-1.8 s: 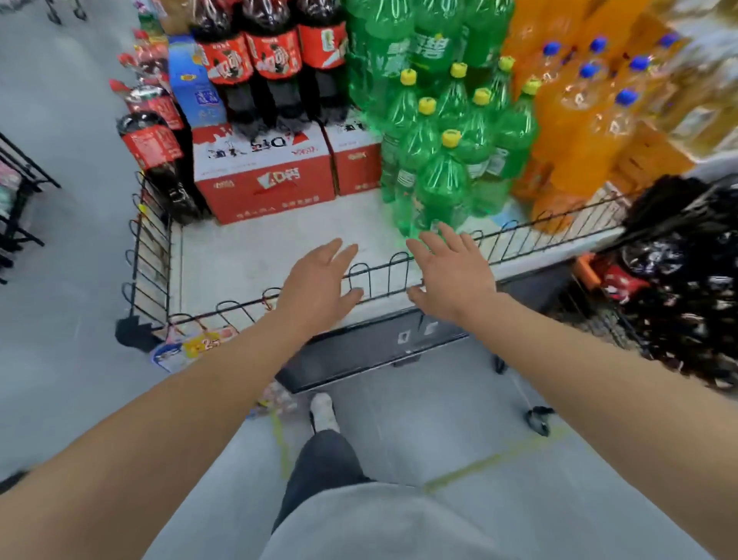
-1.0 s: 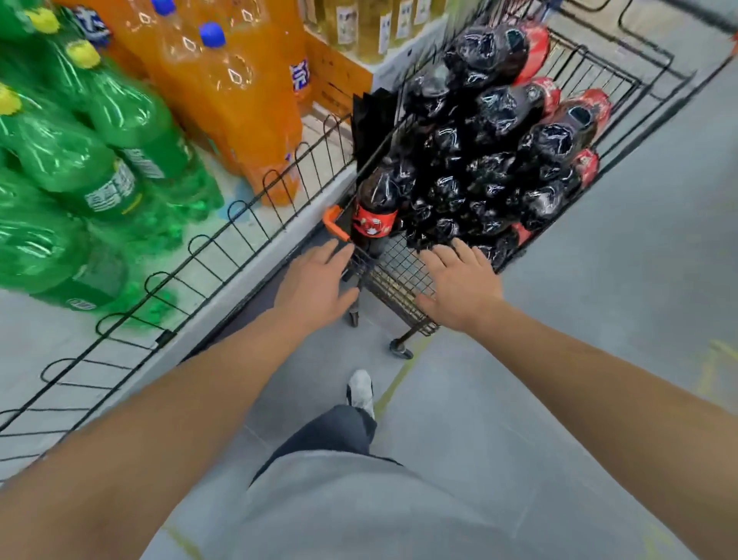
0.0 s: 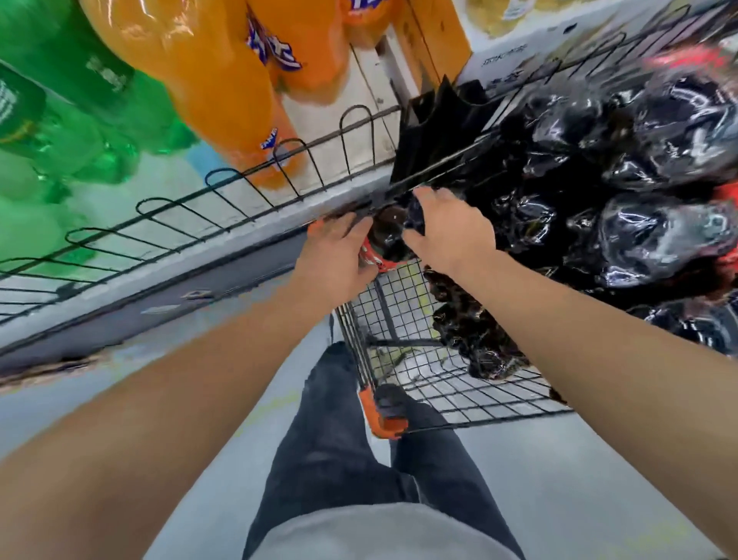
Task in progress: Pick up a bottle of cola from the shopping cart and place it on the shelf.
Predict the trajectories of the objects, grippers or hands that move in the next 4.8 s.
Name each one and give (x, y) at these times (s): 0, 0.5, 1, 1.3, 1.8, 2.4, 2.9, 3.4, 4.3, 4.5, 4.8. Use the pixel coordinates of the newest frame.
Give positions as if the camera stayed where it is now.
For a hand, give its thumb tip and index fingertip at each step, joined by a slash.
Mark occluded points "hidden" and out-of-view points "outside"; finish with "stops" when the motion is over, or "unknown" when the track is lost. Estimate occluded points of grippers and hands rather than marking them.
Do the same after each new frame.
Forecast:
cola bottle with black cap: (386, 237) (388, 240) (449, 229) (464, 252) (496, 253) (424, 278) (128, 370) outside outside outside outside
left hand: (374, 268)/(360, 232) (382, 272)/(381, 207) (463, 293)/(435, 179) (479, 322)/(447, 202) (405, 330)/(368, 234) (353, 376)/(309, 293) (110, 497)/(32, 407) outside outside outside outside
right hand: (406, 229)/(418, 192) (386, 233)/(402, 221) (458, 189)/(490, 185) (485, 209)/(475, 211) (681, 182)/(629, 197) (452, 294)/(536, 220) outside/(165, 307) outside outside outside outside

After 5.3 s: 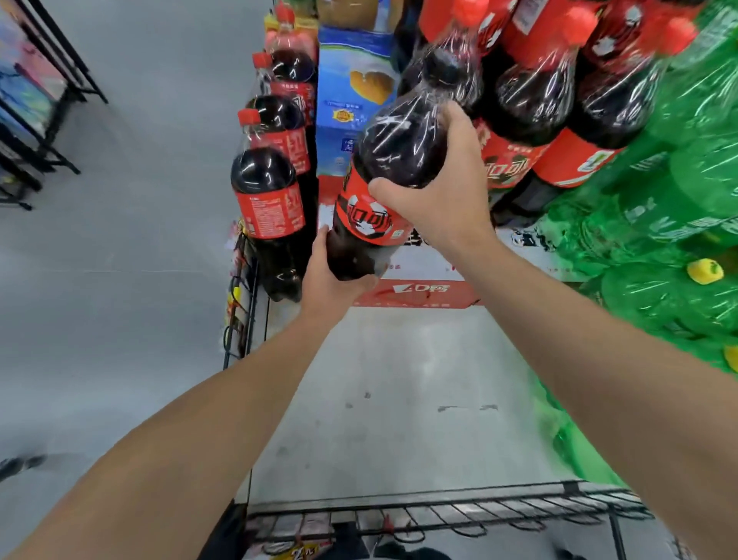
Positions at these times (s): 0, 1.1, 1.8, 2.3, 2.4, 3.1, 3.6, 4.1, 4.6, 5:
cola bottle with black cap: (384, 191) (353, 175) (344, 117) (343, 107) (345, 108) (349, 110) (350, 114) (349, 124) stops
left hand: (381, 280)/(336, 227) (340, 180)/(316, 94) (338, 127)/(305, 41) (345, 120)/(305, 36) (348, 119)/(309, 33) (352, 108)/(311, 29) (344, 118)/(312, 41) (348, 146)/(319, 82) (472, 369)/(460, 300) outside/(697, 503)
right hand: (374, 182)/(429, 108) (346, 176)/(381, 91) (353, 126)/(364, 35) (351, 115)/(367, 22) (352, 114)/(367, 23) (368, 106)/(382, 19) (372, 112)/(384, 26) (395, 180)/(408, 107) (552, 391)/(580, 314) outside

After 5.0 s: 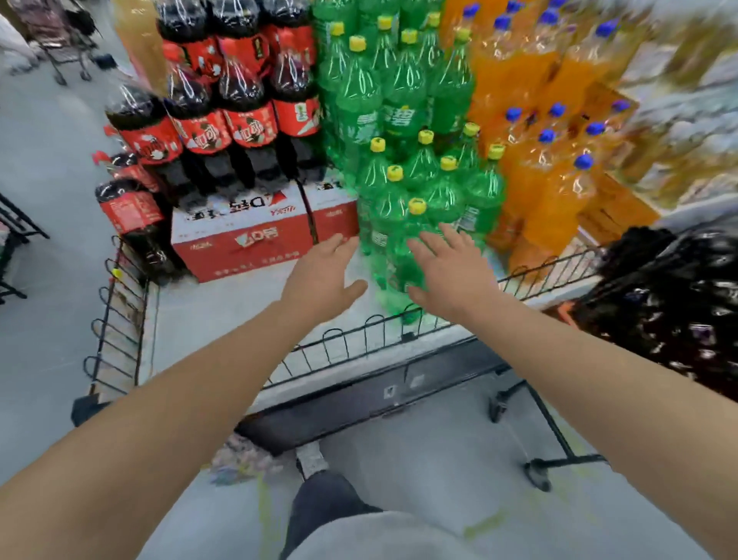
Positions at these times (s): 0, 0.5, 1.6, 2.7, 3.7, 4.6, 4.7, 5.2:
left hand: (364, 281)/(352, 235) (564, 331)/(565, 285) outside outside outside outside outside outside
right hand: (404, 286)/(408, 234) (608, 357)/(628, 311) outside outside outside outside outside outside/(709, 447)

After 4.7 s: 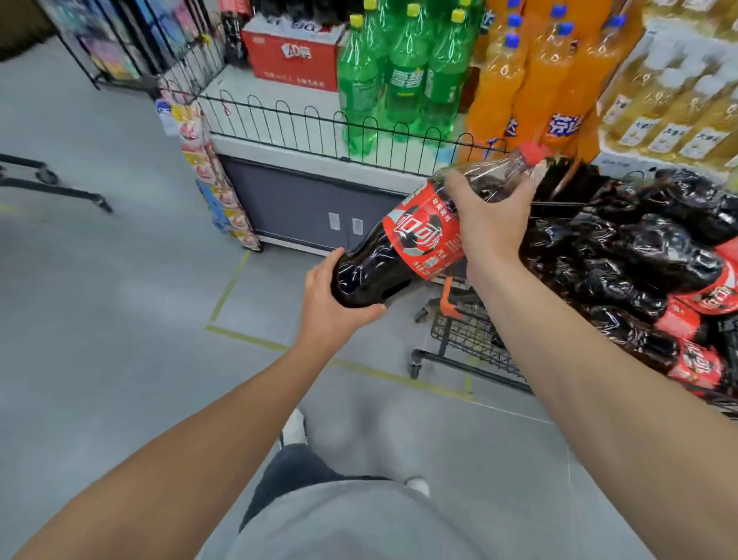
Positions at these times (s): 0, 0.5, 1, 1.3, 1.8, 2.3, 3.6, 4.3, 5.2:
cola bottle with red cap: (426, 231) (247, 139) (253, 39) outside outside outside outside stops
left hand: (383, 309)/(344, 252) (227, 215)/(193, 167) (237, 107)/(209, 69) (265, 51)/(240, 14) (301, 17)/outside (329, 12)/(328, 4) (344, 14)/outside (341, 3)/outside (309, 7)/outside
right hand: (447, 169)/(493, 164) (231, 69)/(292, 77) outside outside outside outside outside outside (322, 10)/outside

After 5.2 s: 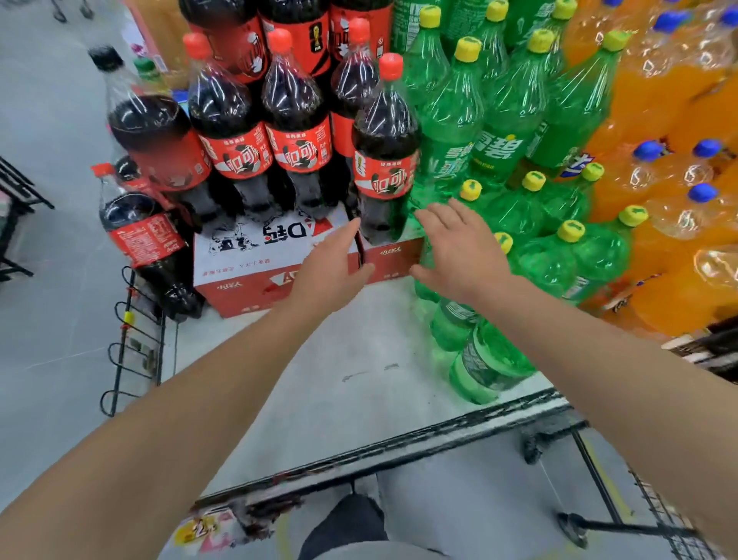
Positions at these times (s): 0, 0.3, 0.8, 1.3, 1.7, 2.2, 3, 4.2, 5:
left hand: (370, 264)/(354, 219) (420, 353)/(405, 289) outside/(672, 473) outside outside outside outside outside outside
right hand: (408, 270)/(420, 210) (476, 359)/(487, 290) outside outside outside outside outside outside outside

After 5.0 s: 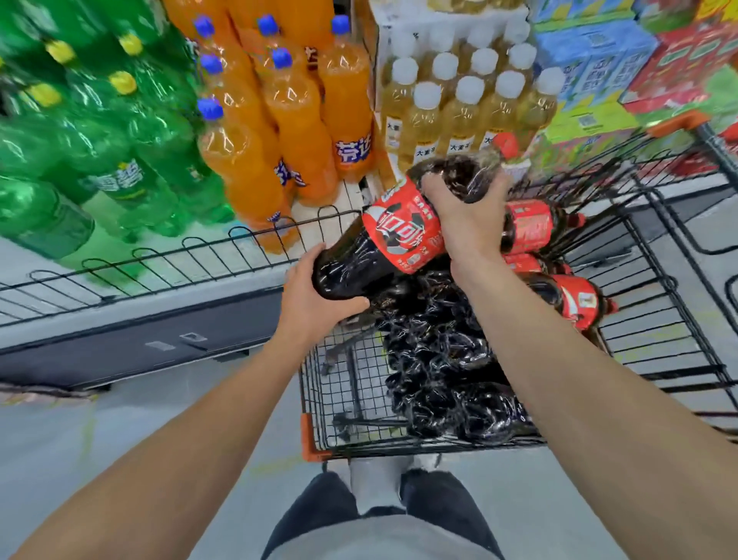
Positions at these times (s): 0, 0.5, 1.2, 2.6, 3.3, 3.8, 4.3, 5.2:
cola bottle with red cap: (406, 226) (254, 313) outside outside outside outside outside outside
left hand: (367, 301)/(325, 245) (243, 410)/(196, 347) outside outside outside outside outside outside
right hand: (418, 171)/(485, 166) (206, 292)/(297, 224) outside outside outside outside outside outside

